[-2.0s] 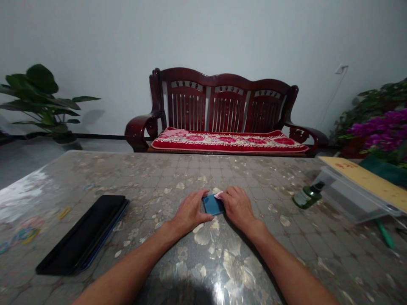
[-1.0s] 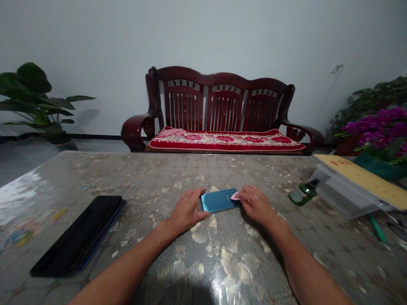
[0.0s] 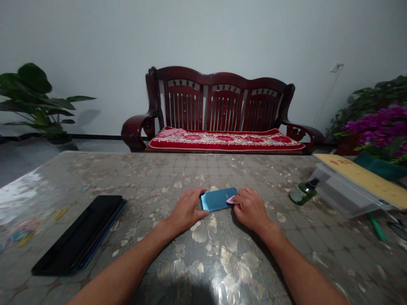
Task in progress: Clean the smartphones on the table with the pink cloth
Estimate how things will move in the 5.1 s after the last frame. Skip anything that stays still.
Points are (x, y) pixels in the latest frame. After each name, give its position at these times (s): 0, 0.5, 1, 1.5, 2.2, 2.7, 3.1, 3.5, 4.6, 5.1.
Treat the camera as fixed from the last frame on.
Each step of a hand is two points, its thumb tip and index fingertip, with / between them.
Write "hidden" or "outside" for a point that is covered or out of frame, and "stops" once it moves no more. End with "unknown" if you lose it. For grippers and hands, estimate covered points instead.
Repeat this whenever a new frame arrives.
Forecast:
pink cloth: (231, 200) (230, 196) (230, 192) (223, 192) (217, 194) (225, 198) (212, 205) (214, 207) (220, 195) (218, 198)
right hand: (238, 204)/(230, 204) (236, 200)/(229, 198) (235, 196)/(228, 195) (229, 195)/(222, 195) (221, 195)/(217, 197) (229, 200)/(223, 201) (217, 207)/(212, 209) (220, 209)/(214, 211) (224, 196)/(219, 198) (222, 197)/(217, 200)

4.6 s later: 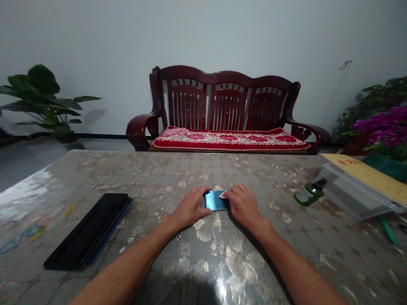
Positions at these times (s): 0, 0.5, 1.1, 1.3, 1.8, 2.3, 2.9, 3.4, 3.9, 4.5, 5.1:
blue-backed smartphone: (218, 201) (217, 201) (212, 202) (211, 199) (214, 196) (222, 199) (228, 200) (232, 193) (226, 191) (223, 190) (227, 193)
pink cloth: (224, 195) (222, 197) (211, 192) (209, 199) (213, 204) (227, 199) (239, 192) (246, 186) (230, 187) (249, 185) (247, 184)
left hand: (209, 212)/(212, 192) (209, 211)/(210, 190) (208, 212)/(209, 189) (208, 212)/(209, 187) (209, 213)/(208, 187) (208, 211)/(209, 190) (208, 209)/(212, 196) (212, 199)/(210, 196) (211, 196)/(208, 198) (202, 186)/(204, 187) (208, 206)/(211, 191)
right hand: (229, 195)/(223, 197) (226, 196)/(221, 199) (215, 194)/(211, 196) (213, 199)/(209, 201) (218, 204)/(213, 206) (233, 200)/(226, 201) (243, 194)/(237, 195) (252, 189)/(244, 186) (236, 192)/(228, 189) (247, 185)/(243, 183) (244, 183)/(239, 182)

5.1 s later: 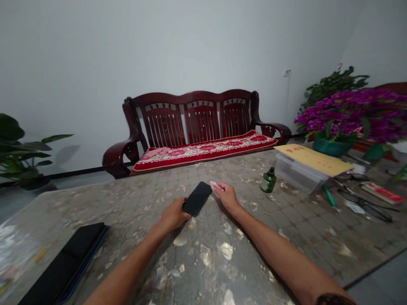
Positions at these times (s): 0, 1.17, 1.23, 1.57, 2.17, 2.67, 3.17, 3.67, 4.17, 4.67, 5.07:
blue-backed smartphone: (197, 198) (256, 182) (252, 189) (252, 189) (252, 189) (252, 189) (252, 189) (244, 186) (259, 183) (266, 188) (266, 188)
pink cloth: (216, 186) (236, 186) (235, 185) (213, 195) (172, 216) stops
green spray bottle: (268, 181) (268, 181) (268, 181) (268, 181) (268, 181) (269, 180) (235, 175) stops
left hand: (186, 215)/(189, 201) (251, 205)/(253, 200) (247, 205)/(250, 201) (212, 195)/(213, 191) (171, 208)/(172, 207) (173, 209)/(175, 208) stops
right hand: (212, 186)/(210, 186) (236, 188)/(231, 186) (235, 186)/(231, 185) (211, 194)/(210, 196) (264, 193)/(263, 187) (262, 184)/(268, 177) (231, 180)/(237, 173) (244, 194)/(246, 177) (262, 189)/(263, 177) (236, 191)/(243, 173) (231, 184)/(237, 173)

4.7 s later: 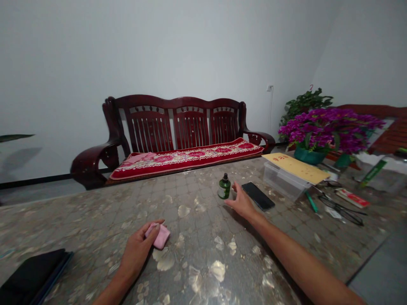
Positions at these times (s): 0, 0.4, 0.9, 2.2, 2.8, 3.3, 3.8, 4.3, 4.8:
pink cloth: (159, 235) (159, 235) (158, 234) (168, 238) (168, 239) (169, 239) (200, 199) (199, 199) (198, 202)
green spray bottle: (224, 188) (226, 186) (232, 184) stops
black smartphone: (30, 274) (30, 274) (30, 274) outside outside (7, 302) (159, 240) (184, 226) (185, 226)
left hand: (161, 224)/(163, 223) (161, 225)/(164, 223) (159, 224)/(163, 222) outside/(4, 290) outside outside/(1, 279) (155, 262)/(151, 223) (178, 247)/(177, 214) (181, 247)/(179, 213)
right hand: (227, 200)/(234, 182) (222, 193)/(228, 181) (234, 189)/(240, 180) (168, 243)/(168, 241) (169, 243)/(167, 241) (169, 242)/(168, 242) (199, 200)/(199, 201) (198, 199)/(197, 199) (197, 202)/(196, 204)

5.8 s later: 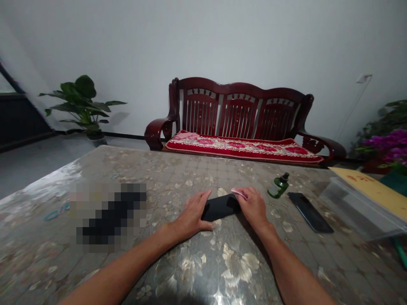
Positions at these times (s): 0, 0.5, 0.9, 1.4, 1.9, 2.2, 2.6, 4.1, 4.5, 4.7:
pink cloth: (238, 193) (230, 197) (230, 196) (227, 197) (224, 196) (226, 197) (232, 197) (229, 205) (227, 203) (232, 198)
left hand: (212, 227)/(212, 192) (202, 224)/(206, 208) (203, 224)/(207, 211) (203, 224)/(207, 210) (202, 224)/(206, 210) (203, 224)/(206, 210) (202, 222)/(205, 210) stops
right hand: (237, 192)/(234, 192) (231, 198)/(229, 197) (232, 198)/(228, 198) (230, 198)/(226, 198) (228, 198)/(225, 198) (230, 198)/(227, 198) (236, 199)/(231, 199) (236, 207)/(230, 207) (234, 204)/(228, 204) (236, 201)/(230, 202)

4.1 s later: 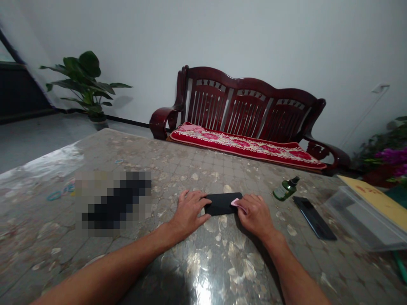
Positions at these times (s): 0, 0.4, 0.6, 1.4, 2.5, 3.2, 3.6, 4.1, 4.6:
pink cloth: (235, 202) (233, 200) (239, 196) (230, 195) (225, 193) (216, 195) (217, 196) (224, 190) (223, 190)
black smartphone: (221, 204) (221, 204) (222, 204) (220, 204) (217, 205) (214, 206) (215, 204) (222, 200) (232, 197)
left hand: (206, 215)/(210, 204) (206, 214)/(211, 204) (206, 214)/(210, 204) (207, 213)/(210, 202) (206, 214)/(208, 201) (206, 213)/(210, 198) (207, 212)/(211, 196) (217, 208)/(220, 189) (221, 203)/(223, 185)
right hand: (243, 205)/(236, 205) (241, 202)/(234, 202) (243, 200)/(236, 200) (235, 198)/(230, 197) (227, 197)/(223, 196) (219, 199)/(215, 199) (220, 199)/(217, 199) (227, 194)/(225, 195) (227, 192)/(223, 193)

